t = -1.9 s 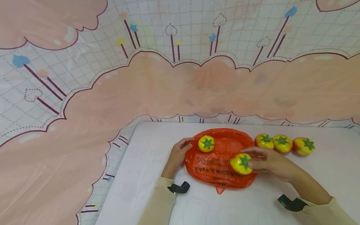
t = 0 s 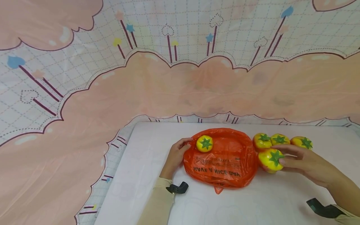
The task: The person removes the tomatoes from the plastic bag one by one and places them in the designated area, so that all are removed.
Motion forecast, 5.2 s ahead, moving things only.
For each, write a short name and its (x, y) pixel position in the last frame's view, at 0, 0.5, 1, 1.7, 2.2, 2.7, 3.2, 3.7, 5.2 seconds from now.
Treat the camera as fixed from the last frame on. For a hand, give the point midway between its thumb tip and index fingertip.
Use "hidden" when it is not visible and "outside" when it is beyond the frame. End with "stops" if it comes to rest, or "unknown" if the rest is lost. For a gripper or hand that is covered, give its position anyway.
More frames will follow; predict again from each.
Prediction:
yellow tomato with green stem: (271, 159) (286, 159) (293, 161) (292, 164) (289, 163) stops
right hand: (270, 152) (283, 153) (291, 154) (293, 160) (290, 159) (291, 158) (293, 158) (294, 158) (256, 152)

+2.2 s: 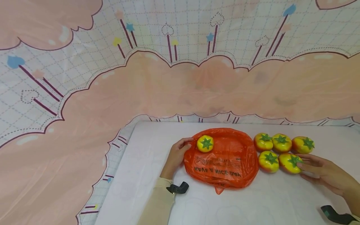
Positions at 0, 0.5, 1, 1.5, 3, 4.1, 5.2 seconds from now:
right hand: (292, 159) (293, 158) (294, 158) (295, 159) (257, 152) (229, 153) (222, 147)

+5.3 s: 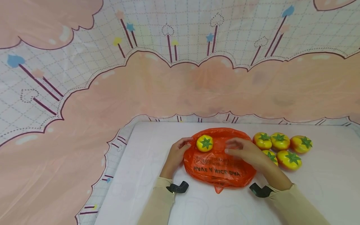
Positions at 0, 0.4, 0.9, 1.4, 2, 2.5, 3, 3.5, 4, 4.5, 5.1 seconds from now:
right hand: (221, 147) (219, 144) (215, 144) (210, 141) (205, 139) stops

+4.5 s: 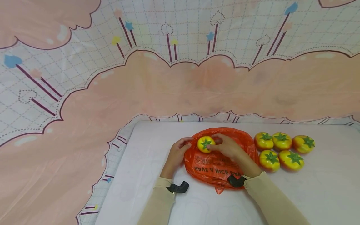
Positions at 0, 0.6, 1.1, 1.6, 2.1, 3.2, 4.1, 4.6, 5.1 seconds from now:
yellow tomato with green stem: (206, 144) (206, 144) (206, 144) (208, 146) (213, 147) (230, 149) (259, 150) (279, 149) (295, 148)
right hand: (205, 141) (205, 141) (205, 141) (207, 142) (212, 144) (229, 146) (260, 147) (281, 146) (295, 144)

